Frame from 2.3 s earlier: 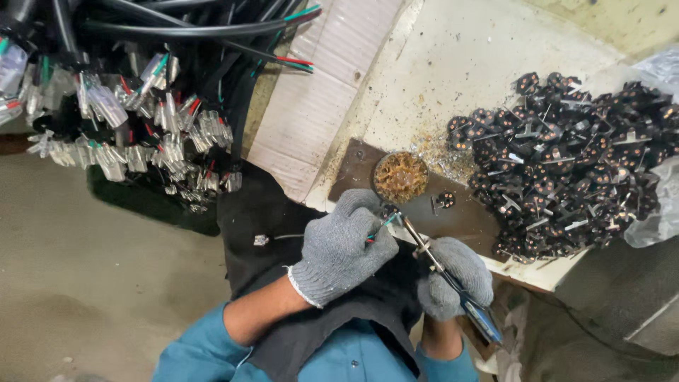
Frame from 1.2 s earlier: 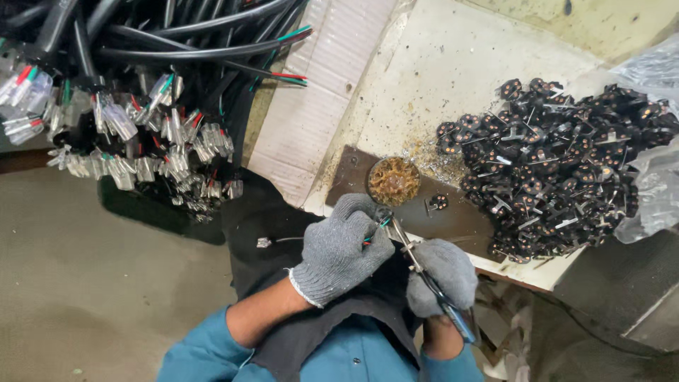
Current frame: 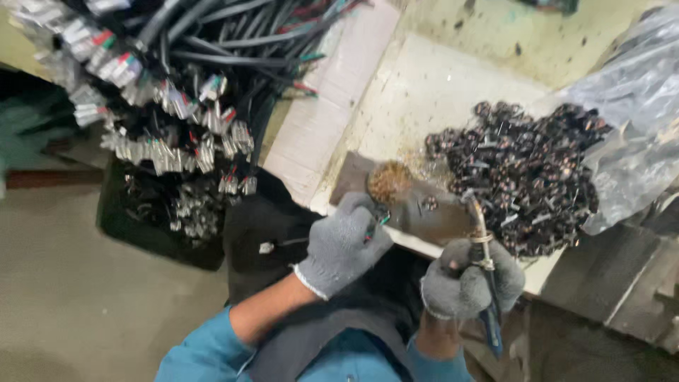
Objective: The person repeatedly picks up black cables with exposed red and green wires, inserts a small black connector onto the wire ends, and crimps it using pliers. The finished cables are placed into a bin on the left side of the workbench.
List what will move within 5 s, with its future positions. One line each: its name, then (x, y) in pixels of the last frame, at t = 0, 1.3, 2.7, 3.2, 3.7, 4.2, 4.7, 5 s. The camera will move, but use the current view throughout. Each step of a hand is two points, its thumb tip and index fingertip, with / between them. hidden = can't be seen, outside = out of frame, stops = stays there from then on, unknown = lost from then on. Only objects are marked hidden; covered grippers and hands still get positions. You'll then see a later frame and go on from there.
blue-handled soldering iron: (486, 274) (417, 237) (451, 250) (399, 244) (433, 261) (432, 266) (428, 276) (423, 270)
black cable with red and green wires: (299, 240) (291, 229) (298, 226) (298, 220) (363, 233) (375, 254) stops
small round black connector: (382, 214) (373, 207) (379, 206) (378, 212) (376, 217) (384, 233) (372, 234) (376, 241)
left hand: (383, 226)/(369, 224) (376, 224)/(361, 216) (382, 224)/(367, 215) (380, 217)/(367, 213) (363, 252)/(369, 227) (380, 270)/(377, 250) (368, 270)/(362, 258) (370, 268)/(366, 256)
right hand: (447, 236)/(448, 220) (398, 227)/(407, 217) (439, 241)/(457, 228) (403, 233)/(397, 225) (393, 261)/(407, 259) (398, 263)/(427, 245) (389, 268)/(429, 254) (387, 262)/(423, 247)

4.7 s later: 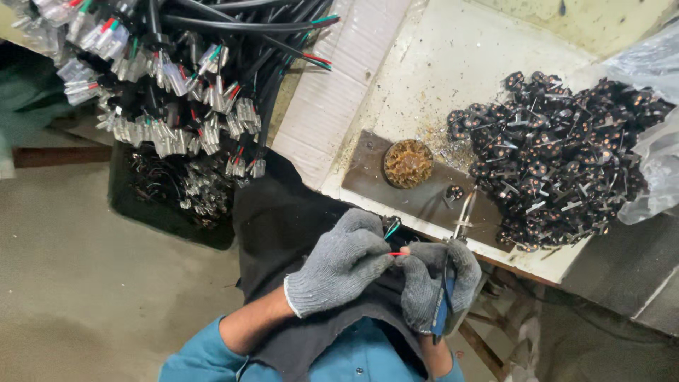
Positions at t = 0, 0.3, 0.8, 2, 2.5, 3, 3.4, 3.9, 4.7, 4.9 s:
blue-handled soldering iron: (450, 265) (444, 259) (462, 232) (431, 232) (444, 262) (437, 260) (433, 262) (459, 256) (439, 263) (445, 253)
black cable with red and green wires: (390, 250) (393, 246) (304, 220) (302, 235) (304, 221) stops
small round black connector: (393, 224) (397, 232) hidden (394, 200) stops
left hand: (388, 262)/(383, 250) (390, 260)/(386, 247) (393, 187)/(382, 187) (394, 211)/(381, 204) (395, 213)/(381, 205) (400, 218)/(385, 203) (398, 214)/(384, 201) (398, 213)/(386, 202) (399, 217)/(386, 204) (400, 208)/(388, 199)
right hand: (408, 256)/(451, 242) (406, 250)/(444, 235) (432, 214)/(445, 217) (416, 217)/(425, 208) (434, 248)/(436, 238) (426, 241)/(429, 235) (432, 241)/(429, 236) (446, 242)/(445, 229) (428, 241)/(430, 233) (432, 241)/(430, 233)

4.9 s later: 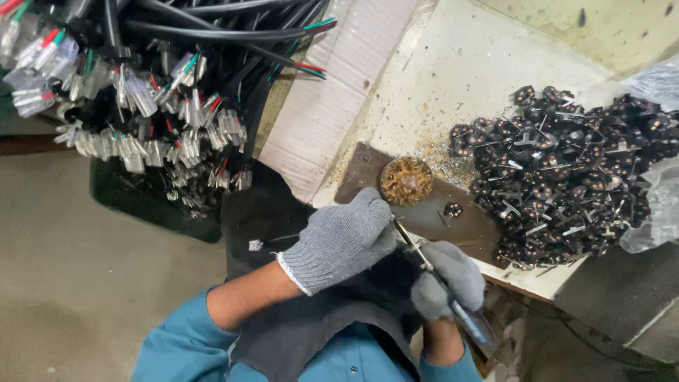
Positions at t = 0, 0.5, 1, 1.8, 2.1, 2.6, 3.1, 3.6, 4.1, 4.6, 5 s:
blue-handled soldering iron: (437, 278) (452, 265) (499, 266) (470, 254) (488, 255) (495, 259) (433, 259) (442, 237) (438, 257) (451, 255) (453, 241)
black cable with red and green wires: (293, 237) (292, 239) (292, 238) (266, 238) (272, 240) (275, 235) (282, 244) (275, 242) (325, 243) hidden hidden
small round black connector: (390, 218) (390, 221) (391, 217) (366, 201) (370, 203) (373, 205) (377, 202) (368, 202) (354, 217) hidden hidden
small round black connector: hidden hidden hidden hidden hidden (461, 221) (453, 220) (445, 220) (436, 219) hidden hidden
left hand: (392, 230)/(380, 219) (391, 230)/(380, 219) (392, 231)/(381, 217) (366, 216)/(353, 208) (369, 216)/(358, 207) (370, 218)/(357, 212) (375, 210)/(362, 207) (365, 211)/(353, 209) (321, 238)/(328, 219) outside (408, 257)/(418, 250)
right hand: (425, 265)/(423, 255) (431, 258)/(429, 248) (477, 260)/(501, 241) (440, 226)/(482, 226) (466, 228)/(492, 225) (476, 228)/(488, 223) (419, 233)/(428, 223) (426, 222)/(435, 211) (434, 227)/(439, 220) (439, 230)/(449, 221) (446, 218)/(455, 205)

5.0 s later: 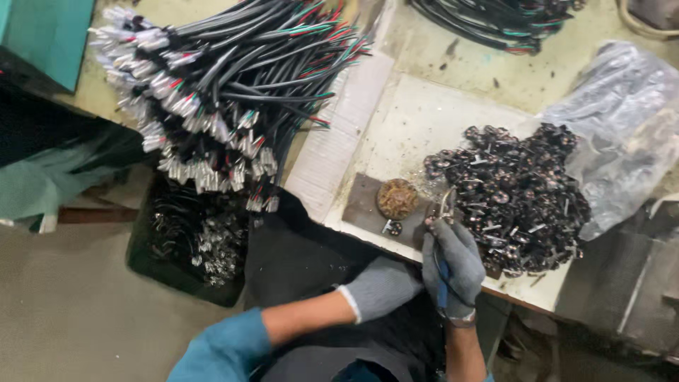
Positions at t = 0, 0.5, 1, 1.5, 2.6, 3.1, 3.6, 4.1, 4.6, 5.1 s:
blue-handled soldering iron: (441, 250) (437, 247) (437, 248) (436, 246) (459, 250) (422, 275) (439, 277) stops
black cable with red and green wires: hidden hidden hidden (343, 128) (379, 156) (373, 275) (393, 269) (391, 270) (379, 272) (393, 275)
left hand: (412, 285)/(420, 278) (332, 217)/(341, 196) (272, 89)/(217, 41) (294, 131)/(243, 76) (369, 200)/(367, 184) (372, 278)/(378, 271) (386, 275)/(386, 272) (384, 274)/(385, 268) (379, 265)/(379, 271) (391, 267)/(389, 262)
right hand: (433, 233)/(437, 219) (427, 233)/(437, 219) (429, 231)/(437, 220) (429, 230)/(433, 219) (444, 254)/(461, 235) (407, 276)/(430, 255) (408, 278)/(433, 253) (406, 276)/(437, 254) (407, 278)/(439, 260) (406, 277)/(441, 254)

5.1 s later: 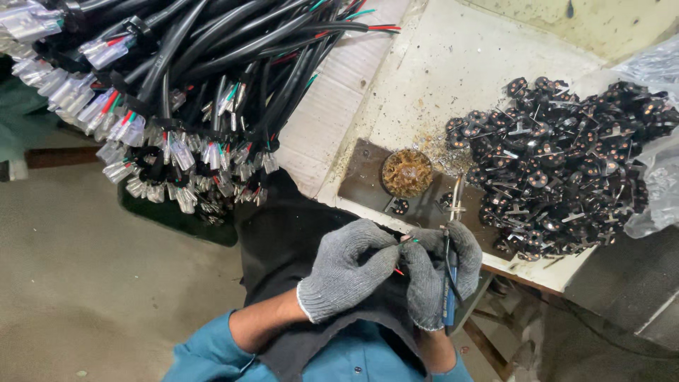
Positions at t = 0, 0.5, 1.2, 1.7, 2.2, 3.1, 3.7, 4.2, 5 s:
blue-handled soldering iron: (450, 253) (462, 253) (449, 276) (434, 278) (423, 278) (436, 278) (448, 274) (459, 265) (502, 278)
black cable with red and green wires: (395, 255) (370, 203) (386, 221) stops
left hand: (393, 252)/(391, 245) (385, 207)/(378, 204) (397, 226)/(388, 216) (400, 228)/(388, 220) (405, 225)/(388, 221) (406, 232)/(390, 222) (404, 229)/(387, 220) stops
right hand: (409, 251)/(452, 230) (442, 235)/(472, 224) (435, 267)/(441, 248) (427, 259)/(428, 249) (423, 263)/(421, 253) (426, 260)/(429, 250) (435, 253)/(434, 239) (440, 255)/(441, 236) (488, 258)/(494, 235)

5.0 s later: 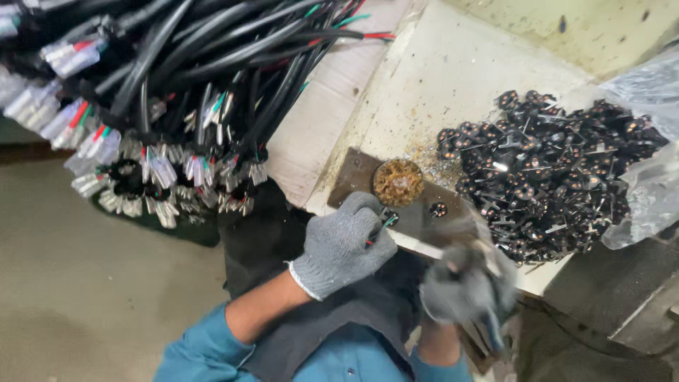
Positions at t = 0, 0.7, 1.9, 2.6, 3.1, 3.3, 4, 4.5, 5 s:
blue-handled soldering iron: (486, 284) (473, 257) (419, 264) (471, 278) (448, 285) (442, 275) (469, 260) (407, 254) (416, 258)
black cable with red and green wires: (375, 232) (376, 232) (372, 243) (372, 232) (385, 262) (390, 264) (366, 238) (365, 236) (375, 230)
small round black connector: (389, 218) (391, 216) hidden (392, 222) (393, 243) (398, 251) (391, 243) (386, 238) (385, 218)
left hand: (390, 234)/(376, 227) (389, 233)/(377, 222) (387, 244)/(375, 235) (387, 239)/(379, 220) (380, 273)/(378, 258) (385, 280)/(382, 266) (381, 239)/(373, 233) (371, 239)/(366, 231) (382, 239)/(373, 224)
right hand: (473, 264)/(478, 241) (479, 256)/(473, 228) (423, 249)/(413, 236) (443, 254)/(446, 259) (405, 281)/(430, 267) (398, 269)/(436, 253) (421, 239)/(463, 237) (375, 242)/(397, 227) (392, 238)/(402, 233)

